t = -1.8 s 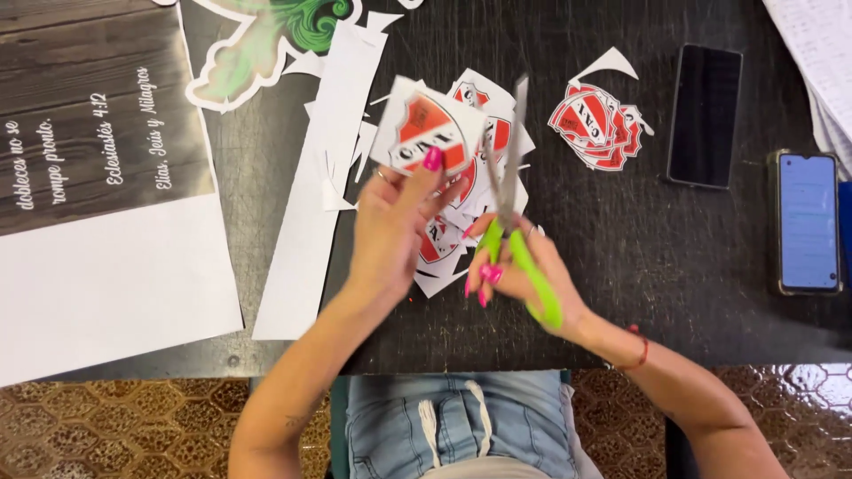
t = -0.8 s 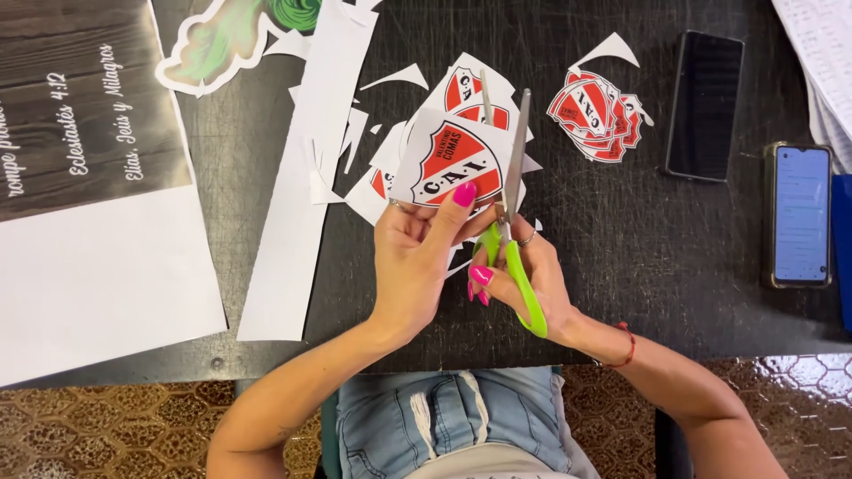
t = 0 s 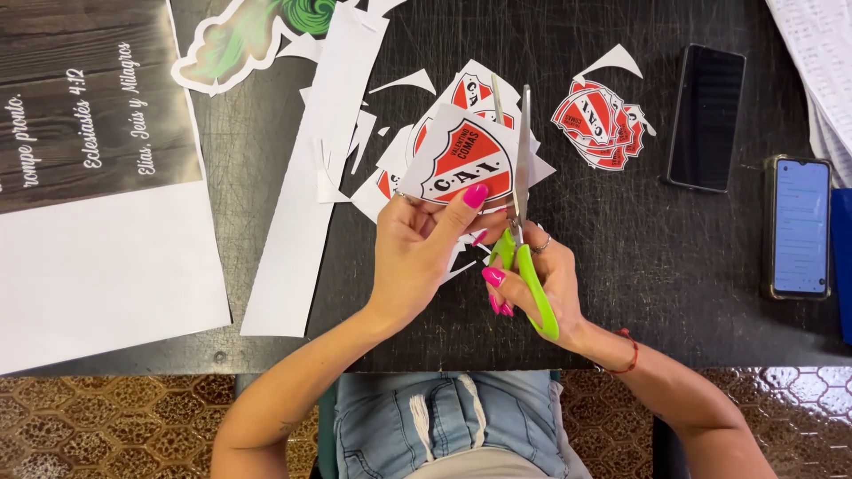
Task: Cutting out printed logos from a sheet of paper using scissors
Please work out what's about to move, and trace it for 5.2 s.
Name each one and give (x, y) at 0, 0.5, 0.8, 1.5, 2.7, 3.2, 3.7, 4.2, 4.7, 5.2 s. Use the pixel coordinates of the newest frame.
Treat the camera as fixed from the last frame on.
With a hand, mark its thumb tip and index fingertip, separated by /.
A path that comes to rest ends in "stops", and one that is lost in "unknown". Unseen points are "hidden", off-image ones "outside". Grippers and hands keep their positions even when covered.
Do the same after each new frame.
red and white shield logo cutout: (466, 165) (467, 162) (467, 161) (484, 175) (475, 168) (470, 165) (466, 165) (462, 162) (463, 158) (487, 190)
left hand: (476, 193)/(472, 171) (481, 192)/(482, 163) (476, 193)/(480, 164) (509, 206)/(512, 184) (486, 199)/(482, 178) (476, 197)/(473, 177) (475, 197)/(473, 176) (473, 191)/(465, 174) (468, 181)/(465, 162) (491, 204)/(488, 194)

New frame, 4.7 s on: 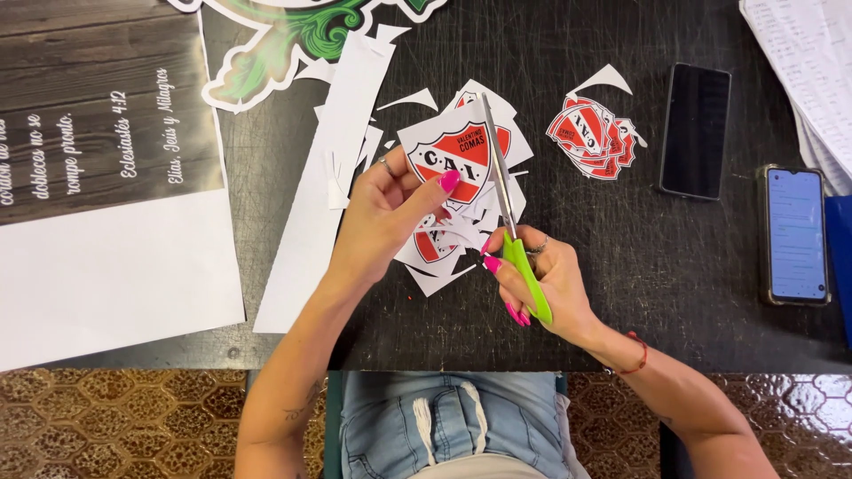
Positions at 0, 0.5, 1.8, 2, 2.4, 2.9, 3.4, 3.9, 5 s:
green-handled scissors: (511, 229) (519, 226) (519, 228) (519, 226) (516, 225) (565, 186) (536, 209) (542, 193) (519, 203)
red and white shield logo cutout: (451, 161) (475, 190) (471, 195) (470, 193) (466, 193) (492, 202) (405, 341) hidden (471, 130)
left hand: (456, 180)/(454, 165) (478, 202)/(476, 195) (480, 207)/(480, 201) (475, 207)/(477, 202) (470, 208)/(472, 202) (483, 216)/(473, 182) (379, 171)/(375, 160) (367, 200)/(366, 194) (468, 153)/(461, 155)
right hand: (491, 261)/(488, 249) (492, 269)/(488, 239) (494, 260)/(497, 250) (493, 258)/(497, 245) (491, 259)/(494, 246) (514, 216)/(542, 187) (526, 207)/(501, 203) (516, 236)/(516, 207) (502, 251)/(495, 216)

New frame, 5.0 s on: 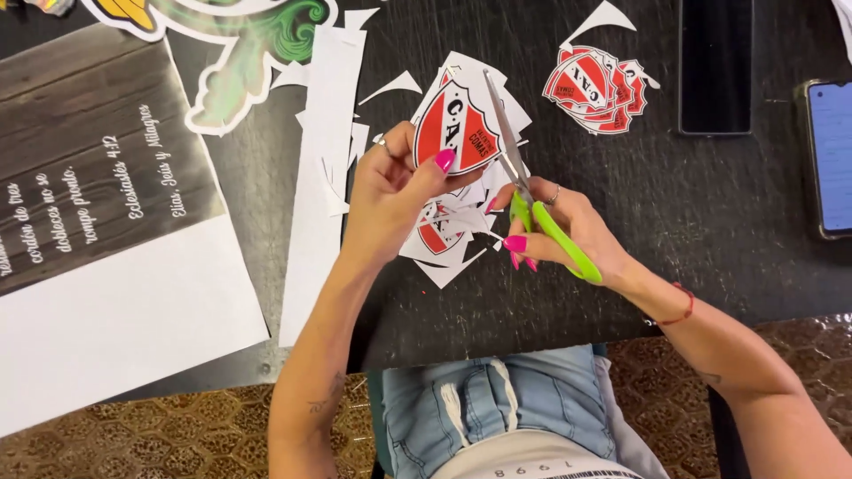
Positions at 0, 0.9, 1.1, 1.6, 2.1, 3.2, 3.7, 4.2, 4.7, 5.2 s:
green-handled scissors: (523, 190) (528, 194) (530, 195) (533, 197) (538, 192) (510, 212) (513, 209) (512, 210) (517, 211) (522, 210)
red and white shield logo cutout: (453, 129) (458, 133) (460, 139) (470, 147) (481, 145) (442, 140) (449, 152) (448, 153) (460, 160) (464, 161)
left hand: (453, 155)/(446, 158) (453, 164)/(446, 163) (461, 168)/(453, 165) (468, 175)/(464, 174) (480, 175)/(479, 170) (436, 148)/(427, 156) (449, 166)/(439, 164) (446, 165)/(439, 167) (462, 172)/(451, 180) (467, 174)/(462, 178)
right hand: (512, 245)/(500, 206) (515, 245)/(509, 215) (516, 247)/(507, 216) (515, 251)/(503, 217) (516, 244)/(504, 218) (496, 261)/(488, 229) (498, 258)/(491, 224) (496, 258)/(492, 229) (499, 261)/(486, 228) (504, 259)/(490, 230)

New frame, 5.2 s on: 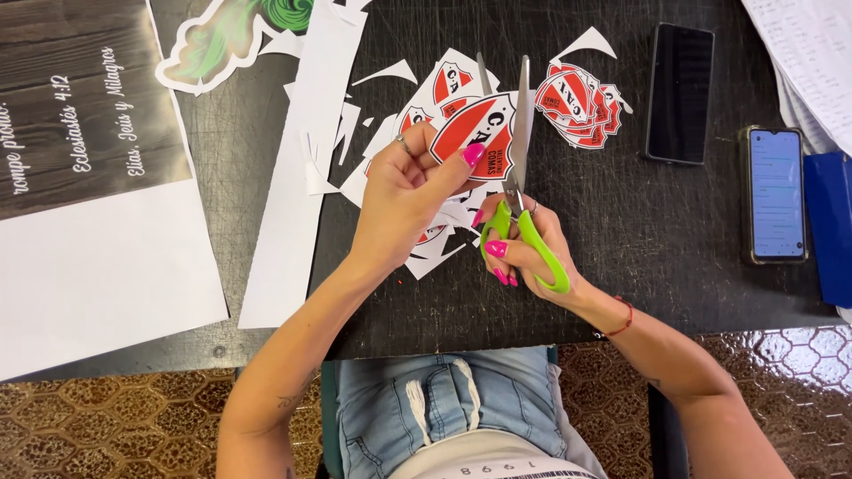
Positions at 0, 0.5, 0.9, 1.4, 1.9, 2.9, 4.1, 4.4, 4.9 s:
red and white shield logo cutout: (477, 138) (480, 140) (483, 144) (488, 151) (457, 137) (456, 152) (470, 159) (475, 161) (483, 166)
left hand: (478, 150)/(471, 155) (485, 154)/(478, 158) (488, 161)/(485, 159) (504, 178)/(506, 162) (459, 130)/(449, 138) (465, 150)/(456, 155) (481, 151)/(469, 166) (483, 164)/(471, 174) (493, 174)/(486, 182)

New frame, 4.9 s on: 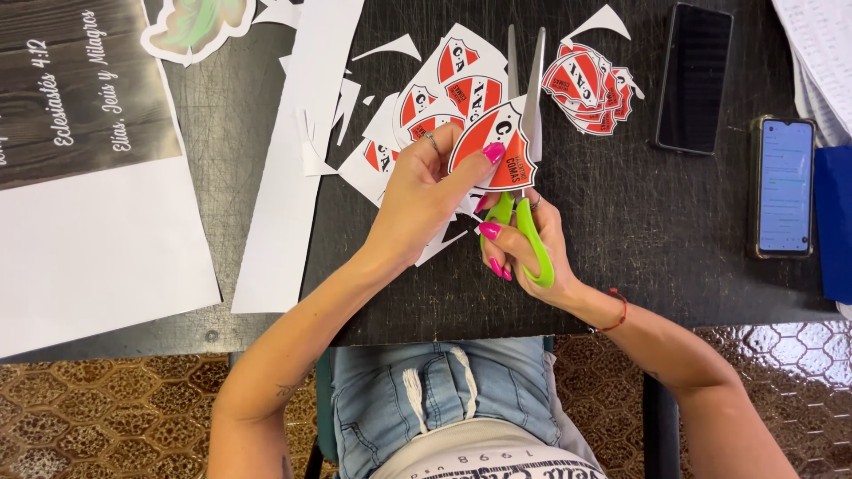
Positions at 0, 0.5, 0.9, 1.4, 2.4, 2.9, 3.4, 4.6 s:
green-handled scissors: (516, 190) (513, 193) (512, 190) (512, 188) (513, 190) (518, 187) (521, 186) (492, 186)
red and white shield logo cutout: (494, 149) (504, 156) (470, 135) (466, 137) (469, 142) (476, 147) (481, 152) (438, 101)
left hand: (504, 157)/(496, 166) (517, 168)/(512, 174) (479, 124)/(467, 130) (480, 126)/(466, 135) (484, 130)/(473, 142) (491, 135)/(482, 143) (494, 147)/(485, 155) (447, 108)/(447, 114)
right hand: (486, 226)/(483, 206) (483, 225)/(482, 209) (481, 225)/(481, 207) (483, 230)/(479, 203) (483, 232)/(479, 207) (487, 228)/(481, 202) (489, 223)/(486, 204) (479, 225)/(453, 208)

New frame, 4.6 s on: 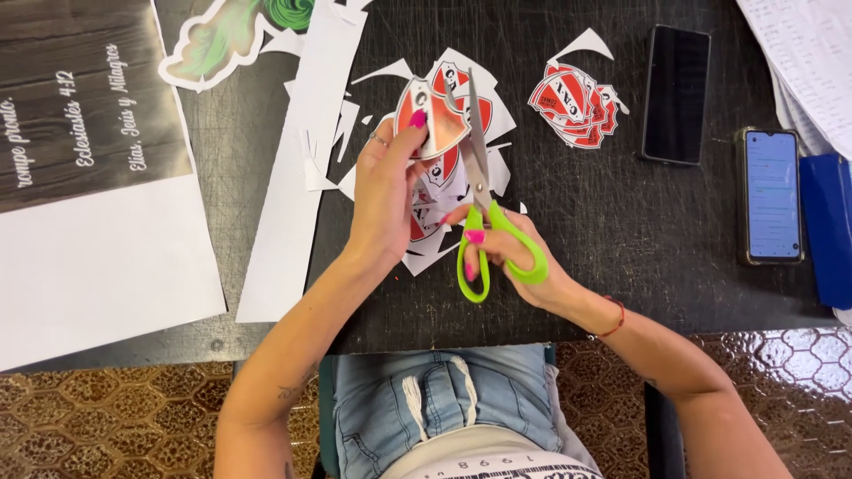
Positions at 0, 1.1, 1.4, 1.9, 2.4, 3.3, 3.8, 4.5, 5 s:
green-handled scissors: (482, 197) (541, 195) (530, 191) (519, 196) (516, 195) (500, 201) stops
red and white shield logo cutout: (430, 120) (566, 97) stops
red and white shield logo on white paper: hidden (444, 150) (437, 157) (442, 156) (400, 124) (444, 119) stops
left hand: (434, 125)/(435, 131) (453, 164)/(437, 118) (439, 178)/(417, 127) (457, 204)/(425, 113) (401, 128)/(386, 108) (437, 128)/(435, 111) (442, 129)/(439, 111) (441, 132)/(442, 110) (441, 137)/(441, 121)
right hand: (469, 234)/(446, 219) (508, 222)/(507, 200) (497, 215)/(498, 194) (486, 219)/(487, 199) (486, 222)/(485, 199) (475, 247)/(470, 202) (473, 241)/(468, 201) (476, 238)/(473, 213) (474, 230)/(473, 217)

